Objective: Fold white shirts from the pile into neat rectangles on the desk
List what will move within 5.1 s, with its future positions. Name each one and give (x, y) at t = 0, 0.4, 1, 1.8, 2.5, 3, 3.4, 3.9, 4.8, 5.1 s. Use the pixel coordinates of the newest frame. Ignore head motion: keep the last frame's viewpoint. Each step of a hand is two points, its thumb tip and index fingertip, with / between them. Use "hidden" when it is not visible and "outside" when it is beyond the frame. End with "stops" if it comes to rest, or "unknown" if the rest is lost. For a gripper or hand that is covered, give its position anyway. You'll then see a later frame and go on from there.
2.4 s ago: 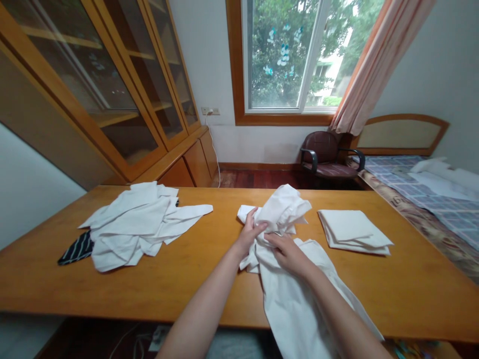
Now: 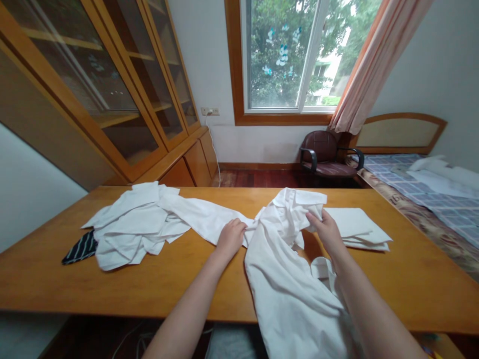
white button-up shirt: (281, 271) (266, 264) (264, 270) (264, 275) (254, 273) (253, 271) (251, 273) (255, 277) stops
left hand: (245, 231)/(250, 230) (209, 210)/(213, 210) (254, 238)/(265, 235) (253, 259)/(266, 256) (241, 251)/(255, 248) (231, 248)/(237, 235) (219, 256)/(227, 257) (240, 230)/(242, 217) (236, 245)/(238, 236) (238, 222)/(244, 220)

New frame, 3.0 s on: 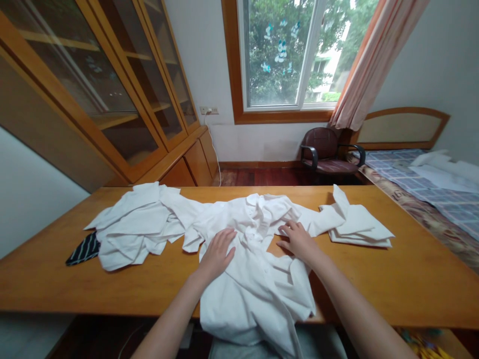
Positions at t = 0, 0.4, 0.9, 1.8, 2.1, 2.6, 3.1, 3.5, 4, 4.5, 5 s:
left hand: (232, 247)/(238, 234) (221, 255)/(228, 256) (240, 229)/(243, 216) (237, 243)/(239, 235) (239, 221)/(244, 219) (237, 221)/(244, 220) (222, 215)/(226, 214) (234, 210)/(235, 209) (242, 212)/(242, 214) (238, 249)/(240, 235) (237, 253)/(239, 241)
right hand: (280, 242)/(279, 233) (309, 240)/(305, 240) (275, 235)/(269, 232) (295, 247)/(295, 249) (269, 215)/(266, 213) (274, 210)/(276, 208) (289, 219)/(287, 214) (275, 216)/(274, 206) (284, 215)/(281, 213) (292, 246)/(291, 246) (267, 221)/(260, 216)

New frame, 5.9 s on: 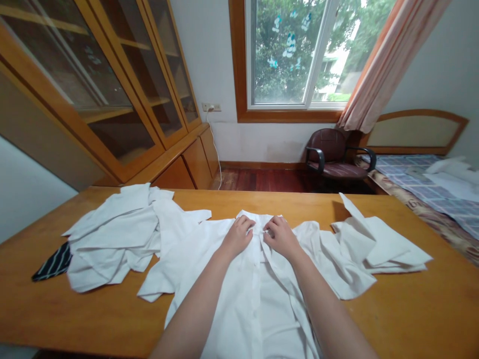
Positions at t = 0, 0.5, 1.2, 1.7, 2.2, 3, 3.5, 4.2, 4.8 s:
white button-up shirt: (258, 284) (257, 279) (258, 273) (258, 272) (258, 274) stops
right hand: (267, 233)/(264, 232) (261, 225)/(261, 226) (262, 227)/(263, 228) (262, 227)/(261, 228) (261, 231)/(258, 229) (261, 234)/(259, 234) (261, 234)/(259, 234) (262, 225)/(260, 227) (256, 229)/(257, 230)

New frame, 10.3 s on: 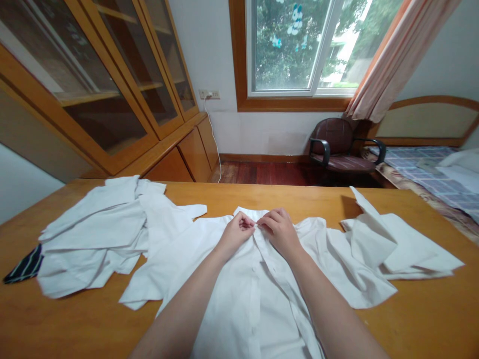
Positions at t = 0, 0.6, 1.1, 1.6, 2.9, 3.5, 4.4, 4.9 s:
left hand: (254, 230)/(248, 225) (255, 227)/(247, 224) (255, 226)/(245, 224) (255, 225)/(242, 223) (250, 223)/(255, 218) (255, 229)/(256, 225) (241, 216)/(238, 205) (233, 209)/(228, 202)
right hand: (259, 225)/(257, 225) (258, 230)/(261, 232) (256, 230)/(260, 230) (257, 229)/(259, 230) (277, 217)/(273, 210) (274, 216)/(276, 206) (280, 212)/(280, 202) (285, 209)/(287, 201)

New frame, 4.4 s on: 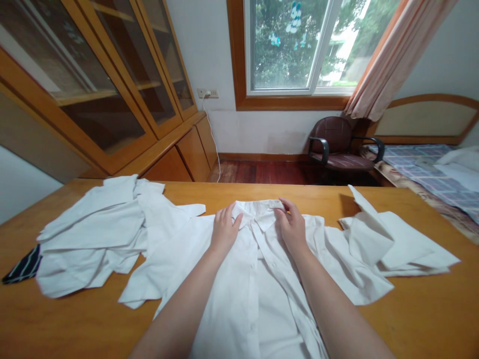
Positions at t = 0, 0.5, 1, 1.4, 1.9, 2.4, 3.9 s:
left hand: (240, 215)/(237, 204) (232, 208)/(227, 201) (231, 208)/(226, 202) (243, 218)/(248, 218) (252, 227)/(255, 227) stops
right hand: (278, 210)/(278, 200) (283, 208)/(285, 200) (285, 207)/(287, 201) (282, 209)/(279, 206) (267, 220)/(266, 220) stops

